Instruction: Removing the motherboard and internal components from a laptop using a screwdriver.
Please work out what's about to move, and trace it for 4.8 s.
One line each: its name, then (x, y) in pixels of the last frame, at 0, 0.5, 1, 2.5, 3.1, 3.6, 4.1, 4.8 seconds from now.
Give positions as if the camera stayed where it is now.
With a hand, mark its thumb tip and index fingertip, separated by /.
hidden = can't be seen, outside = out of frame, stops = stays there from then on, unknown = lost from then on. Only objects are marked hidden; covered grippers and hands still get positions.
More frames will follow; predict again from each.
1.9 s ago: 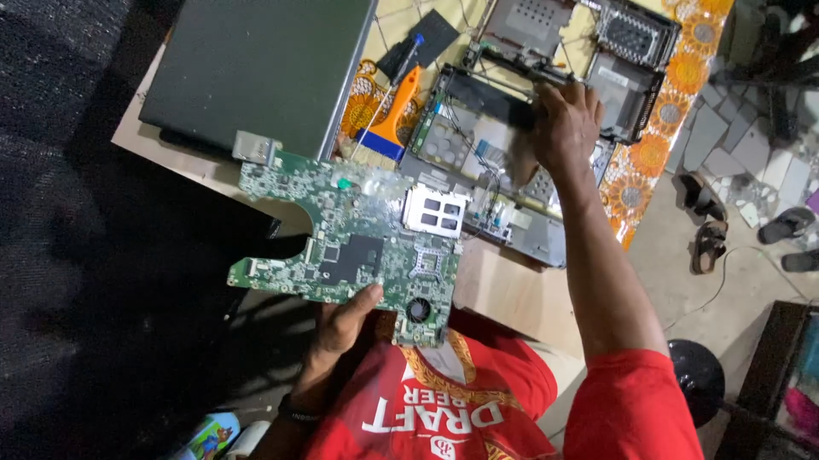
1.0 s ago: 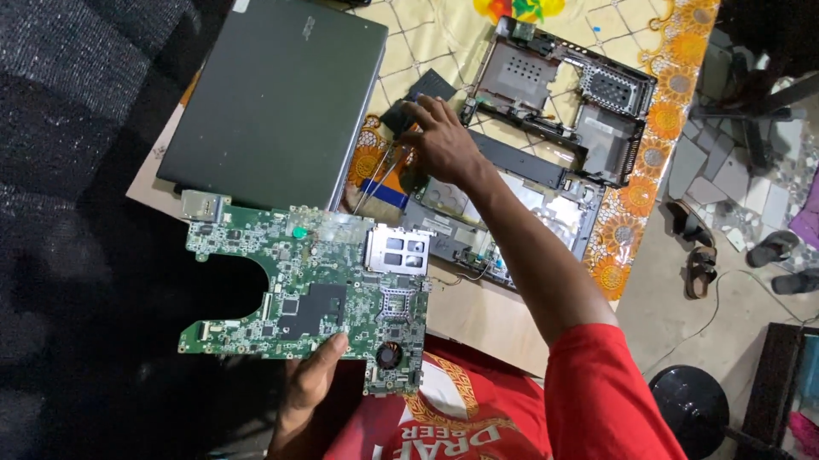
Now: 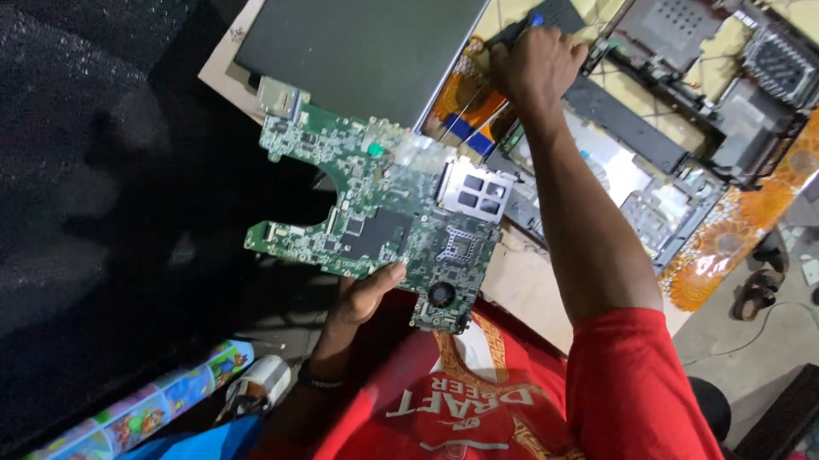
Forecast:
green laptop motherboard: (381, 211) (417, 194) (393, 185) (462, 201) (703, 204) (603, 231) (599, 240) (583, 235)
black screwdriver with blue cap: (489, 83) (560, 99) (665, 122) (558, 79) stops
left hand: (395, 273)/(389, 240) (422, 267)/(429, 256) (395, 255)/(404, 239) (451, 287)/(457, 277) (538, 311)/(624, 240) (522, 243)/(474, 168) (517, 255)/(516, 213) (504, 238)/(508, 203)
right hand: (502, 53)/(524, 63) outside/(798, 171) (630, 112)/(630, 127) (629, 215)/(626, 199) (571, 322)/(600, 268) (576, 311)/(597, 290) (555, 313)/(574, 285) (553, 310)/(557, 287)

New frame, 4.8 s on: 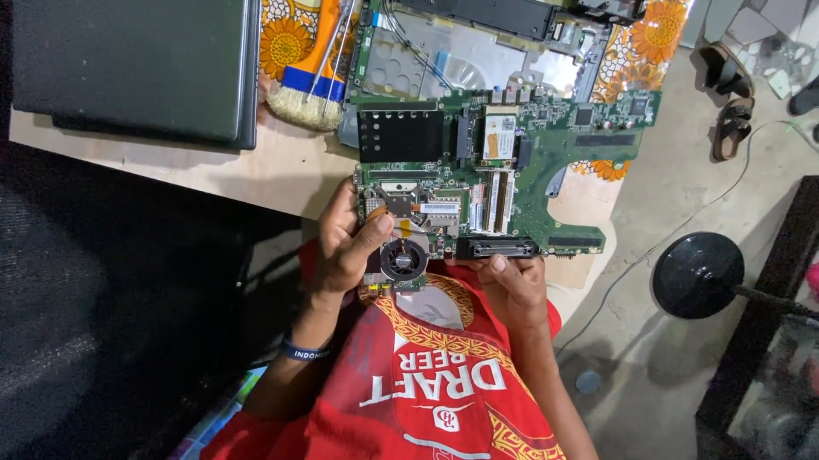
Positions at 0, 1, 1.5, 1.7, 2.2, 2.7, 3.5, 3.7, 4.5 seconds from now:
green laptop motherboard: (493, 179) (464, 173) (469, 165) (475, 164) (484, 159) (482, 151) (477, 160) stops
black screwdriver with blue cap: (335, 28) (349, 22) (406, 60) (447, 88) (741, 289) (445, 237) (413, 192) (395, 207) (334, 274)
left hand: (393, 220)/(391, 179) (397, 203)/(398, 159) (403, 193)/(388, 149) (388, 204)/(388, 156) (397, 186)/(403, 145) (402, 187)/(382, 143) (406, 187)/(391, 143) (404, 190)/(404, 146) (395, 186)/(407, 173)
right hand: (499, 261)/(494, 236) (372, 1)/(414, 38) unknown

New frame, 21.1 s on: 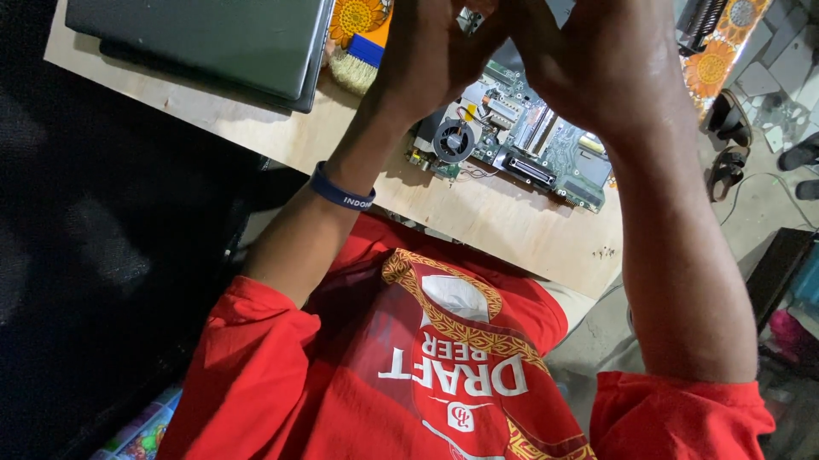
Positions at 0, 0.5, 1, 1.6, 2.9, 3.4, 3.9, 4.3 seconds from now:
black screwdriver with blue cap: hidden hidden (625, 85) (570, 88) (547, 78) (550, 76) (551, 64) (547, 74)
left hand: (517, 20)/(514, 1) (449, 52)/(465, 64) (462, 59)/(475, 49) (470, 59)/(474, 44) (553, 102)/(530, 86) (548, 99)/(553, 73) (542, 89)/(561, 43) (542, 101)/(556, 53)
right hand: outside (678, 1)/outside (648, 78)/(745, 32) (578, 77)/(642, 48) (526, 99)/(570, 1) (570, 69)/(553, 25) (588, 66)/(560, 33) (576, 49)/(543, 25)

